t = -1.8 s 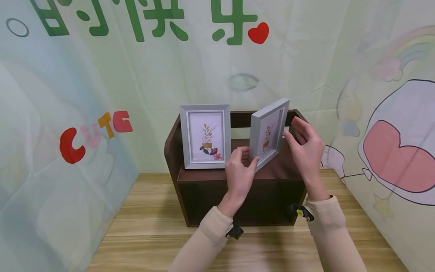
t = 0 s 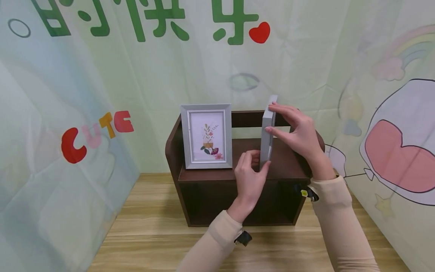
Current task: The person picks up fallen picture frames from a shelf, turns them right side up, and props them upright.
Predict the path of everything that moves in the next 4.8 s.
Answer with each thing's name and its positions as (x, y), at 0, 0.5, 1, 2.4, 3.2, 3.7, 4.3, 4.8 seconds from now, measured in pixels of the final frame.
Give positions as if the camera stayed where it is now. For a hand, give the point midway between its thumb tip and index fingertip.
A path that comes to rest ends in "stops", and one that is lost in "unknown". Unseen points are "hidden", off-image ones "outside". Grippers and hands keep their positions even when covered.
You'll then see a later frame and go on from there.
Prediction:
gray picture frame with potted plant print: (268, 134) (267, 134) (267, 135) (267, 136) (267, 136) (265, 136) (261, 137) (260, 138)
left hand: (257, 157) (261, 159) (262, 161) (257, 165) (251, 164) (242, 160) (234, 159) (233, 159)
right hand: (260, 120) (260, 119) (260, 119) (259, 119) (260, 119) (257, 120) (248, 122) (246, 122)

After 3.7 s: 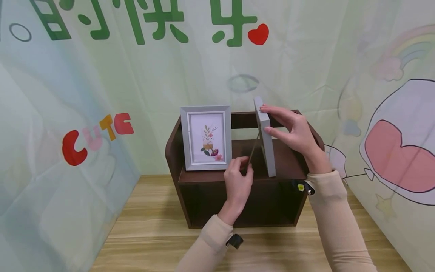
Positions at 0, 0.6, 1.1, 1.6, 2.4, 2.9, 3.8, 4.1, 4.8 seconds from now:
left hand: (242, 161) (234, 160) (233, 160) (233, 161) (234, 157) (251, 151) (256, 153) (253, 153) (242, 148)
right hand: (256, 121) (247, 123) (245, 123) (245, 123) (249, 121) (255, 116) (251, 123) (255, 124) (266, 125)

